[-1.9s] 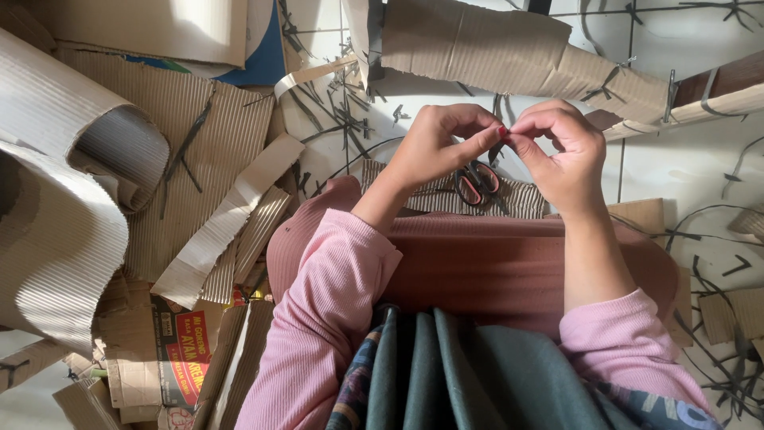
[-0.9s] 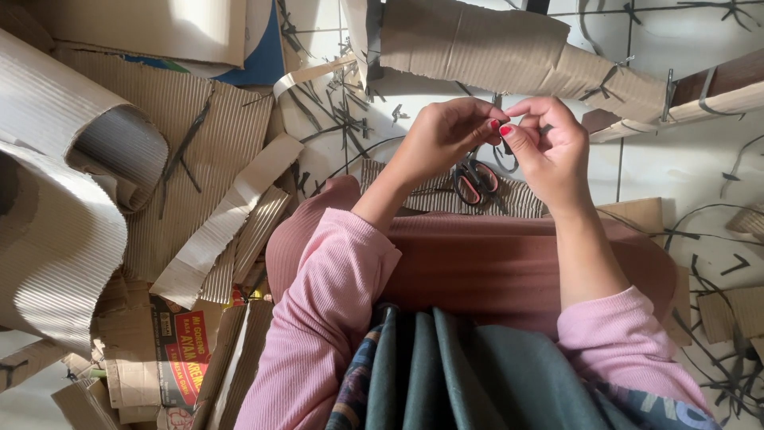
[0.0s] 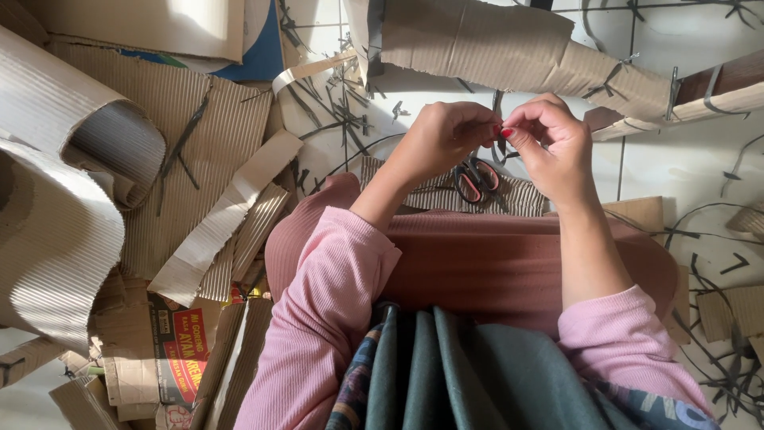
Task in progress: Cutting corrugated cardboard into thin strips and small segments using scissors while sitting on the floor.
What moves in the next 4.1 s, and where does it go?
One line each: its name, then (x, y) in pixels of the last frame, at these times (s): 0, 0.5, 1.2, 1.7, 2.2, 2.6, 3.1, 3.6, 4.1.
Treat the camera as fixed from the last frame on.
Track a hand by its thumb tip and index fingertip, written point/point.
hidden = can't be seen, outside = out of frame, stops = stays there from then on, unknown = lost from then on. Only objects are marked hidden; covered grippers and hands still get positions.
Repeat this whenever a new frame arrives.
thin dark plastic tying strip: (499, 134) (502, 123) (517, 119) (520, 107) (499, 106) (504, 111) (514, 131) (504, 126) (521, 105)
left hand: (495, 130)/(499, 128) (491, 109)/(496, 111) (479, 102)/(482, 108) (485, 125)/(491, 134) (482, 86)/(501, 84) (494, 93)/(514, 86) (504, 130)/(519, 112) (506, 137)/(502, 81) (503, 118)/(515, 97)
right hand: (502, 122)/(507, 123) (525, 112)/(529, 119) (568, 97)/(586, 99) (585, 93)/(591, 98) (505, 121)/(511, 103) (494, 131)/(495, 116) (576, 104)/(509, 135) (508, 127)/(499, 132) (554, 95)/(536, 113)

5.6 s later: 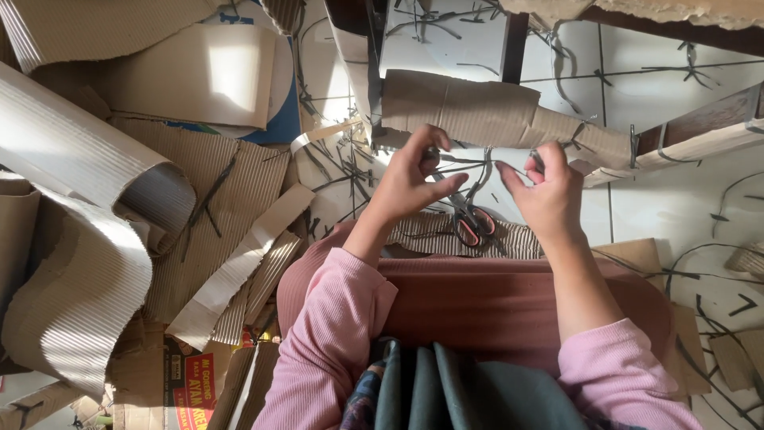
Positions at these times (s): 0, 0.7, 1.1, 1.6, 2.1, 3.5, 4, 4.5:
thin dark plastic tying strip: (477, 161) (489, 154) (475, 148) (492, 168) (479, 122) (464, 165) (488, 139) (469, 127)
brown cardboard wrapping piece: (458, 110) (458, 110) (458, 110) (458, 110) (458, 110) (458, 110) (458, 110) (439, 106)
left hand: (462, 178)/(449, 147) (449, 167)/(449, 163) (411, 128)/(422, 139) (461, 183)/(458, 184) (376, 120)/(399, 135) (448, 149)/(455, 156) (481, 172)/(482, 158) (462, 160)/(437, 107)
right hand: (497, 167)/(530, 170) (528, 154)/(555, 174) (509, 168)/(530, 181) (539, 134)/(529, 172) (588, 126)/(562, 155) (480, 170)/(472, 183) (483, 148)/(489, 150) (472, 102)/(479, 98)

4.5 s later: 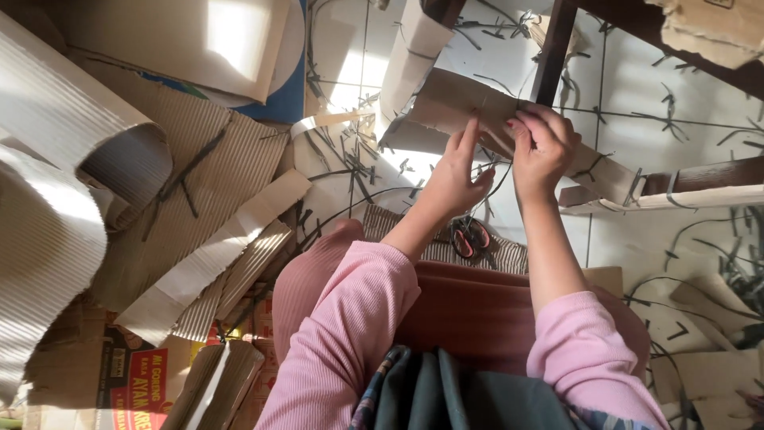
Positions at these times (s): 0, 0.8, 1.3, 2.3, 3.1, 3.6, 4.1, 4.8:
thin dark plastic tying strip: (504, 141) (482, 169) (492, 170) (513, 139) (539, 141) (542, 145) (527, 155) (521, 149)
brown cardboard wrapping piece: (480, 115) (485, 126) (486, 127) (485, 118) (497, 110) stops
left hand: (493, 173)/(476, 115) (453, 168)/(459, 145) (506, 182)/(487, 156) (505, 172)/(500, 169) (511, 158)/(518, 137) (543, 153)/(523, 140) (529, 146)/(519, 153) (516, 158)/(518, 152)
right hand: (510, 116)/(517, 113) (467, 155)/(515, 122) (466, 148)/(520, 122) (516, 157)/(512, 163) (549, 147)/(545, 147) (536, 147)/(542, 147) (509, 161)/(520, 166) (514, 152)/(518, 158)

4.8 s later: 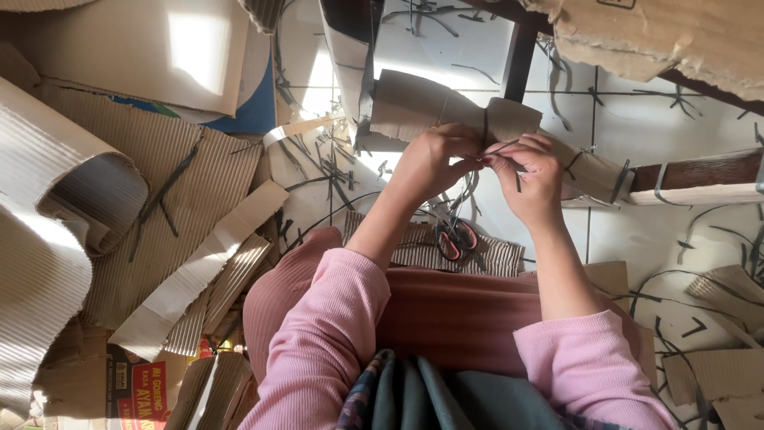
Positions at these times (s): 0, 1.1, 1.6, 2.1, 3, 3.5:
left hand: (484, 160)/(486, 154) (484, 140)/(490, 133) (479, 142)/(489, 132) (480, 153)/(491, 140) (464, 161)/(473, 120) (471, 159)/(481, 144)
right hand: (482, 153)/(489, 159) (468, 179)/(468, 181) (473, 178)/(471, 182) (484, 151)/(485, 149) (486, 149)/(485, 159) (493, 140)/(493, 132)

